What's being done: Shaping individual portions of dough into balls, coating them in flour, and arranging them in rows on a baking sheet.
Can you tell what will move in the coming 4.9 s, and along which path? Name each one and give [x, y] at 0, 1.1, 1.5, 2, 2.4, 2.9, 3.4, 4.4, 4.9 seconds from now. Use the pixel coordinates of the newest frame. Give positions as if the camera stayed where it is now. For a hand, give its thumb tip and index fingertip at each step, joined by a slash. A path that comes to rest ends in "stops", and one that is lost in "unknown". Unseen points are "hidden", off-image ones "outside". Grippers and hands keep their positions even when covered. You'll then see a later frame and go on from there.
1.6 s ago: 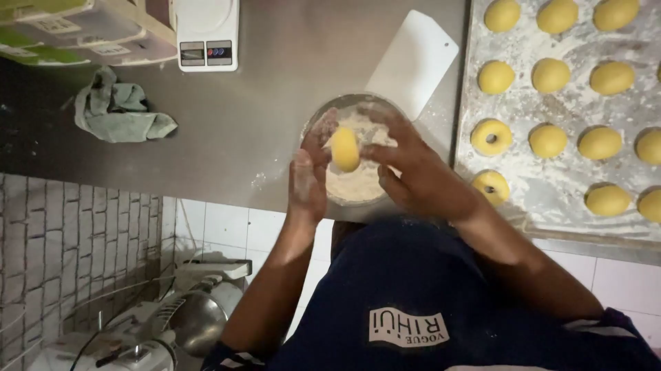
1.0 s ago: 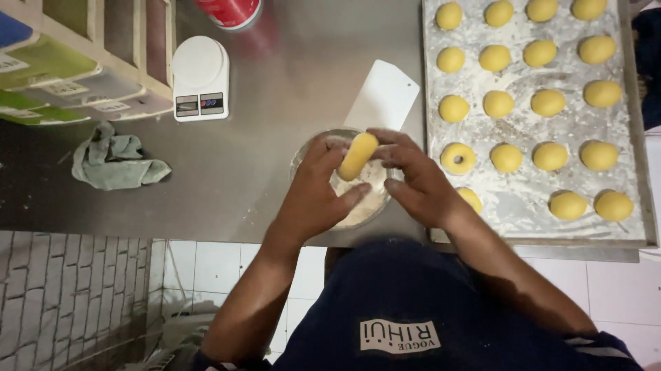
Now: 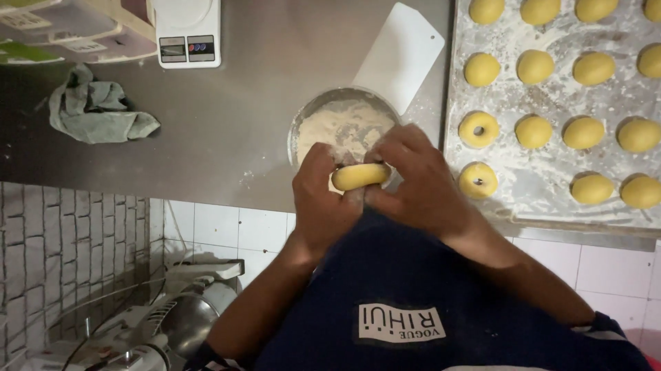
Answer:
yellow dough piece: [360, 176] [348, 162] [349, 162] [363, 186] [374, 175] [370, 181] [365, 179] [370, 182] [365, 187]
left hand: [350, 173]/[348, 170] [344, 166]/[339, 156] [350, 165]/[344, 151] [351, 167]/[348, 177] [366, 162]/[364, 160] [364, 176]/[361, 167] [358, 189]/[358, 170] [362, 177]/[358, 173] [360, 167]/[352, 184]
right hand: [358, 185]/[374, 162] [364, 178]/[370, 150] [364, 177]/[372, 150] [363, 185]/[374, 170] [372, 180]/[375, 159] [366, 200]/[377, 177] [368, 193]/[378, 170] [366, 203]/[369, 170] [365, 191]/[377, 168]

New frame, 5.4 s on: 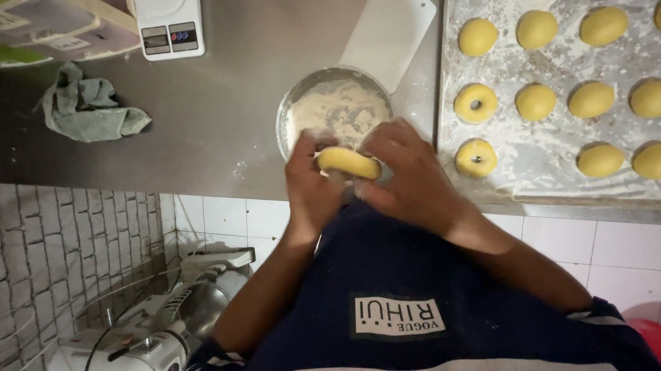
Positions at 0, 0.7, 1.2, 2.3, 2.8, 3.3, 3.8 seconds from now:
yellow dough piece: [349, 163] [348, 163] [345, 163] [338, 159] [339, 152] [358, 150] [525, 176]
left hand: [334, 163]/[332, 140] [336, 163]/[333, 156] [337, 161]/[327, 143] [339, 164]/[331, 150] [330, 143]/[325, 134] [342, 158]/[338, 143] [352, 164]/[349, 144]
right hand: [350, 182]/[363, 155] [358, 172]/[363, 156] [355, 155]/[349, 143] [342, 168]/[334, 145] [339, 164]/[346, 142] [360, 162]/[369, 145] [529, 178]/[530, 165]

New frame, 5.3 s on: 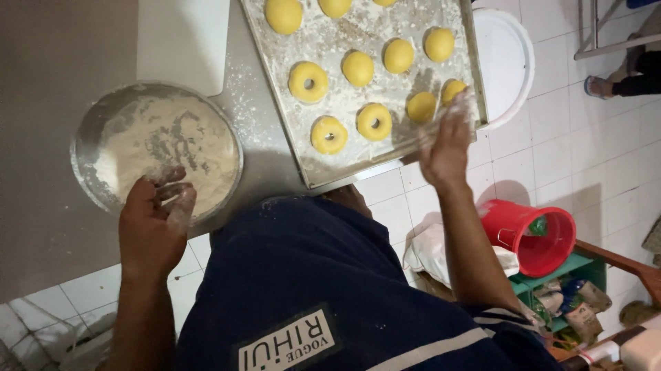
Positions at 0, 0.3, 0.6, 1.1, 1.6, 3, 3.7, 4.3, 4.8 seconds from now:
yellow dough piece: [421, 107] [421, 107] [421, 107] [417, 106] [418, 106] [418, 108] [417, 110] [211, 126] [133, 157]
left hand: [189, 192]/[178, 173] [189, 193]/[178, 178] [191, 188]/[180, 171] [190, 191]/[180, 173] [187, 189]/[174, 171] [194, 187]/[183, 168] [203, 186]/[191, 166] [115, 183]/[90, 173] [41, 288]/[34, 283]
right hand: [422, 131]/[454, 98] [426, 131]/[424, 110] [401, 128]/[413, 88] [402, 112]/[402, 102] [408, 124]/[424, 95] [406, 129]/[420, 110] [406, 118]/[420, 108] [228, 139]/[213, 129] [153, 170]/[142, 159]

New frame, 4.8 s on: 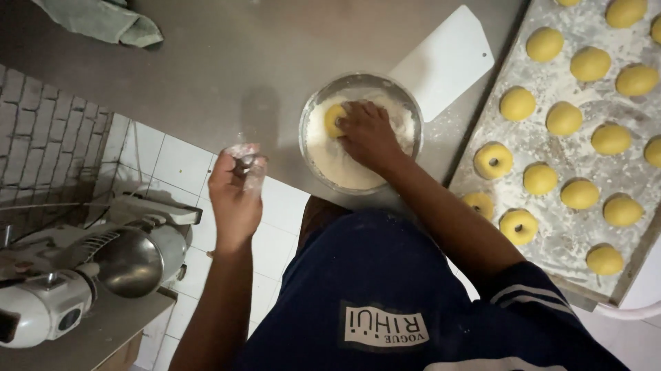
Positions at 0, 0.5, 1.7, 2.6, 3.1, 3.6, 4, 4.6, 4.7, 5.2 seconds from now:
yellow dough piece: [338, 121] [378, 115] [383, 158] [397, 174] [379, 175] [390, 157] [393, 165] [386, 180] [387, 190] [386, 183]
left hand: [258, 160]/[256, 153] [383, 154]/[355, 112] [391, 177]/[387, 152] [390, 161]/[393, 137] [377, 154]/[369, 158] [381, 162]/[381, 135] [392, 160]/[385, 144] [373, 167]/[365, 166] [385, 172]/[374, 179] [380, 183]/[383, 161]
right hand: [340, 137]/[340, 125] [399, 142]/[396, 132] [415, 173]/[418, 152] [385, 187]/[408, 164] [378, 188]/[399, 176] [383, 174]/[406, 152] [388, 161]/[405, 148] [384, 196]/[408, 178] [387, 184]/[413, 176] [381, 199]/[399, 169]

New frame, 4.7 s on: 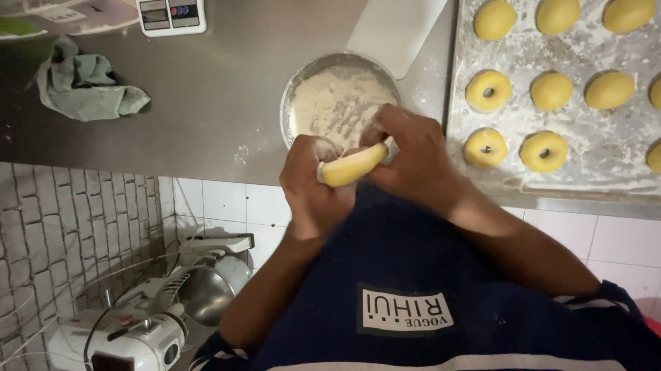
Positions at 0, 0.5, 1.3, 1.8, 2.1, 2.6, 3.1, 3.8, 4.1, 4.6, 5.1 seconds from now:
yellow dough piece: [352, 166] [349, 159] [342, 150] [339, 146] [345, 155] [345, 153] [348, 157] [341, 162] [348, 155] [365, 154] [350, 137]
left hand: [344, 149]/[336, 160] [344, 161]/[337, 139] [329, 154]/[327, 149] [339, 140]/[329, 132] [340, 137]/[330, 148] [334, 146]/[328, 141] [337, 147]/[331, 150] [325, 136]/[318, 152] [346, 151]/[336, 144] [354, 158]/[359, 129] [343, 142]/[330, 121]
right hand: [350, 160]/[373, 143] [349, 176]/[357, 141] [343, 145]/[345, 122] [344, 156]/[352, 135] [358, 139]/[368, 140] [348, 166]/[357, 137] [353, 163]/[362, 139] [342, 166]/[356, 146] [348, 180]/[367, 149] [359, 176]/[374, 147] [357, 140]/[353, 124]

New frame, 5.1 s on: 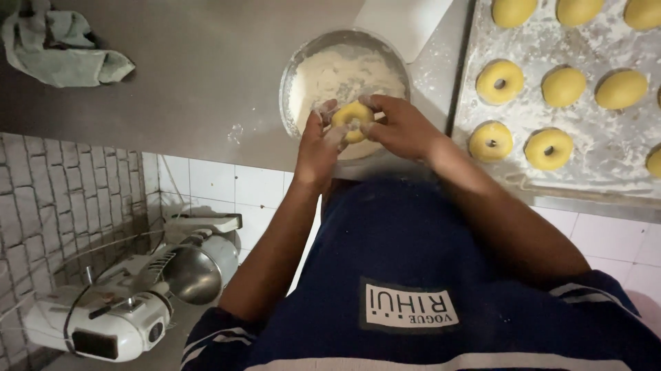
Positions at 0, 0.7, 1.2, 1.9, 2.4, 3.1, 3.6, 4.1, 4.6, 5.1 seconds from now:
yellow dough piece: [353, 122] [343, 130] [348, 108] [431, 123] [605, 167] stops
left hand: [346, 127]/[333, 103] [340, 143]/[323, 101] [341, 120]/[322, 80] [361, 127]/[352, 87] [359, 120]/[359, 98] [356, 125]/[356, 102] [355, 126]/[355, 108] [348, 129]/[346, 112] [346, 133]/[343, 117] [351, 132]/[351, 114]
right hand: [361, 126]/[358, 108] [351, 139]/[349, 118] [350, 129]/[359, 95] [418, 133]/[425, 112] [607, 165]/[614, 158] [622, 170]/[636, 151] [596, 199]/[590, 191] [636, 182]/outside outside [643, 177]/outside

